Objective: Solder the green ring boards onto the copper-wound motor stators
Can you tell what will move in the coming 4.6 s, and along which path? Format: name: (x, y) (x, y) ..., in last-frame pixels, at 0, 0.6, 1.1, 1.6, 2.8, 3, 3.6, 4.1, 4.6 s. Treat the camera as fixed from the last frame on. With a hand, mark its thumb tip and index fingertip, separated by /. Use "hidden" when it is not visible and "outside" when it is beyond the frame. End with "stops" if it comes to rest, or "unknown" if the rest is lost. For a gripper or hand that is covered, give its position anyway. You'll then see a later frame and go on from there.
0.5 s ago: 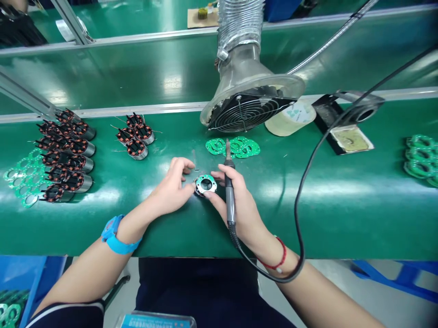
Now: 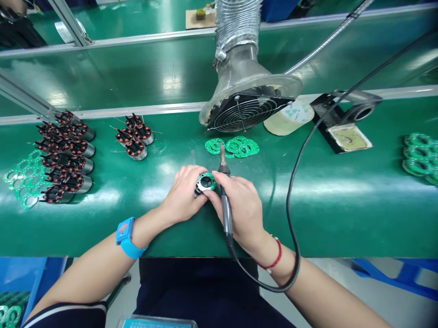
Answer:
soldering iron: (226, 199) (227, 191) (248, 189) (245, 161) (220, 182) (227, 189) (271, 213) stops
copper-wound stator with green ring board: (205, 183) (211, 180) (202, 177) (179, 116) stops
copper-wound stator: (137, 150) (137, 150) (137, 150) (137, 147) (184, 181) (187, 187) (194, 181) stops
left hand: (206, 191)/(209, 176) (202, 192)/(205, 172) (202, 184)/(200, 166) (153, 156)/(142, 143) (185, 192)/(192, 171) (185, 196)/(198, 180) (197, 191)/(204, 170) stops
right hand: (208, 190)/(211, 175) (208, 187)/(214, 168) (232, 179)/(234, 161) (232, 162)/(242, 142) (213, 188)/(208, 169) (220, 191)/(211, 173) (246, 203)/(242, 197) stops

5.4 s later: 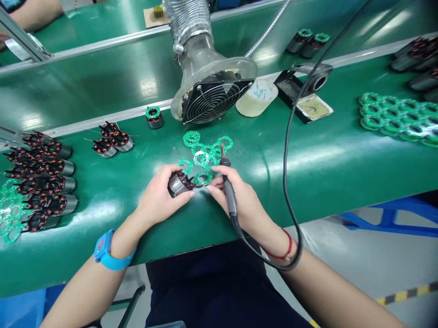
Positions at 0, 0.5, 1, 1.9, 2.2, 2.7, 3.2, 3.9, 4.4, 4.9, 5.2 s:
soldering iron: (229, 191) (217, 185) (225, 188) (213, 191) (220, 185) (221, 188) (203, 186) (215, 199) (259, 200) (221, 195) (203, 193)
copper-wound stator: (179, 184) (189, 188) (197, 190) (194, 187) (196, 186) (195, 184) (189, 184) stops
green ring board: (202, 179) (203, 188) (210, 191) (196, 183) (197, 183) (196, 183) (190, 182) stops
left hand: (190, 192)/(183, 172) (192, 198)/(194, 178) (175, 189)/(194, 181) (199, 194)/(198, 173) (200, 192)/(202, 177) (198, 190)/(203, 175) (177, 190)/(180, 187) (178, 184)/(178, 187) stops
right hand: (211, 187)/(212, 171) (196, 191)/(201, 165) (203, 199)/(207, 173) (201, 190)/(197, 166) (206, 189)/(207, 167) (206, 190)/(206, 173) (193, 191)/(182, 170) (201, 191)/(190, 176) (232, 196)/(217, 190) unknown

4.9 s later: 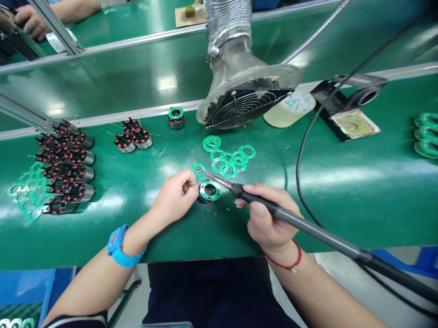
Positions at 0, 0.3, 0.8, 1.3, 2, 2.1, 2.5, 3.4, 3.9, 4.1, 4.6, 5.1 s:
soldering iron: (243, 207) (223, 202) (236, 192) (226, 209) (288, 215) (286, 214) (267, 203) (232, 196) (229, 208) (242, 206) (283, 214) (277, 205)
left hand: (193, 189)/(193, 193) (194, 188)/(192, 193) (194, 188)/(197, 193) (202, 186)/(197, 189) (195, 184)/(196, 186) (195, 184)/(196, 186) (195, 185)/(195, 187) (198, 185)/(199, 188) (200, 185)/(199, 186) stops

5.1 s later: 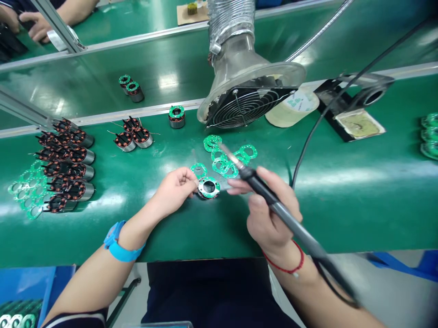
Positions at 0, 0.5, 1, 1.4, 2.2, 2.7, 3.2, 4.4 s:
soldering iron: (277, 206) (236, 191) (233, 198) (235, 190) (261, 191) (268, 193) (271, 191) (213, 183)
copper-wound stator with green ring board: (177, 116) (177, 116) (177, 116) (177, 116) (177, 116) (174, 92) (136, 60) (100, 82)
copper-wound stator: (208, 190) (207, 189) (208, 189) (217, 183) (203, 161) (180, 108) (151, 81) (114, 94)
copper-wound stator: (143, 137) (143, 137) (143, 137) (143, 137) (143, 137) (143, 137) (143, 137) (181, 166)
green ring board: (209, 188) (208, 186) (210, 186) (219, 181) (205, 157) (180, 104) (148, 74) (110, 88)
left hand: (197, 185)/(196, 185) (207, 201)/(206, 174) (209, 199)/(216, 172) (207, 205)/(210, 175) (198, 170)/(199, 150) (179, 121)/(177, 106) (145, 95)/(141, 92) (184, 174)/(184, 158)
right hand: (246, 194)/(248, 172) (214, 190)/(222, 167) (212, 193)/(215, 172) (214, 188)/(221, 167) (239, 184)/(247, 161) (249, 180)/(254, 158) (252, 179)/(255, 160) (208, 183)/(200, 167)

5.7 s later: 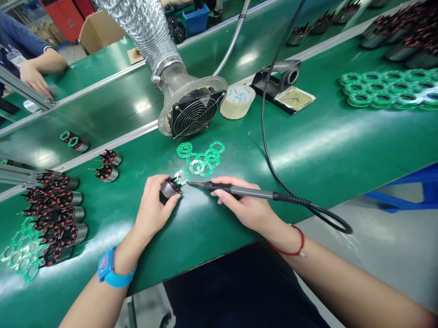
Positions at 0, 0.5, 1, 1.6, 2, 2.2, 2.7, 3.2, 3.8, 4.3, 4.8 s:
soldering iron: (236, 190) (236, 191) (236, 191) (230, 194) (220, 186) (215, 188) (210, 197) (186, 192) (207, 200) (212, 198) (202, 196)
copper-wound stator: (170, 188) (170, 188) (170, 187) (169, 188) (178, 197) (184, 200) (185, 198) (181, 195) (187, 198) stops
green ring board: (181, 177) (181, 177) (181, 177) (181, 177) (192, 181) (193, 196) (200, 195) (181, 193) (188, 194) (188, 196) (186, 192)
left hand: (176, 193)/(171, 179) (175, 193)/(171, 179) (176, 192)/(171, 178) (176, 192)/(170, 178) (183, 203)/(176, 180) (189, 209)/(188, 189) (177, 208)/(183, 190) (179, 200)/(181, 189) (194, 201)/(188, 189) (188, 202)/(193, 185) (187, 207)/(179, 174)
right hand: (216, 191)/(210, 183) (216, 192)/(209, 183) (215, 191)/(209, 183) (213, 189)/(202, 177) (197, 181)/(198, 165) (194, 184)/(193, 167) (199, 204)/(192, 180) (184, 195)/(171, 179) (200, 198)/(189, 180) (201, 196)/(193, 182) (195, 201)/(181, 180)

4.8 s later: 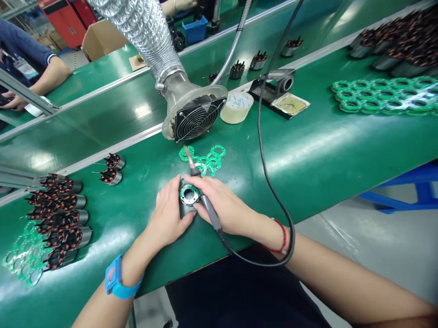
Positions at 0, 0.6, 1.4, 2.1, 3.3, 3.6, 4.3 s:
soldering iron: (205, 198) (196, 206) (241, 204) (242, 204) (232, 207) (228, 208) (234, 211)
copper-wound stator: (189, 198) (186, 202) (180, 195) stops
green ring board: (189, 194) (186, 200) (179, 193) stops
left hand: (190, 209)/(182, 177) (183, 197)/(178, 198) (175, 198)/(174, 202) (173, 199)/(173, 204) (162, 205)/(166, 208) (164, 204)/(167, 207) (167, 202)/(168, 202)
right hand: (199, 203)/(185, 182) (186, 211)/(173, 191) (211, 203)/(204, 200) (211, 200)/(204, 195) (204, 204)/(198, 200) (201, 205)/(195, 202) (206, 210)/(198, 206)

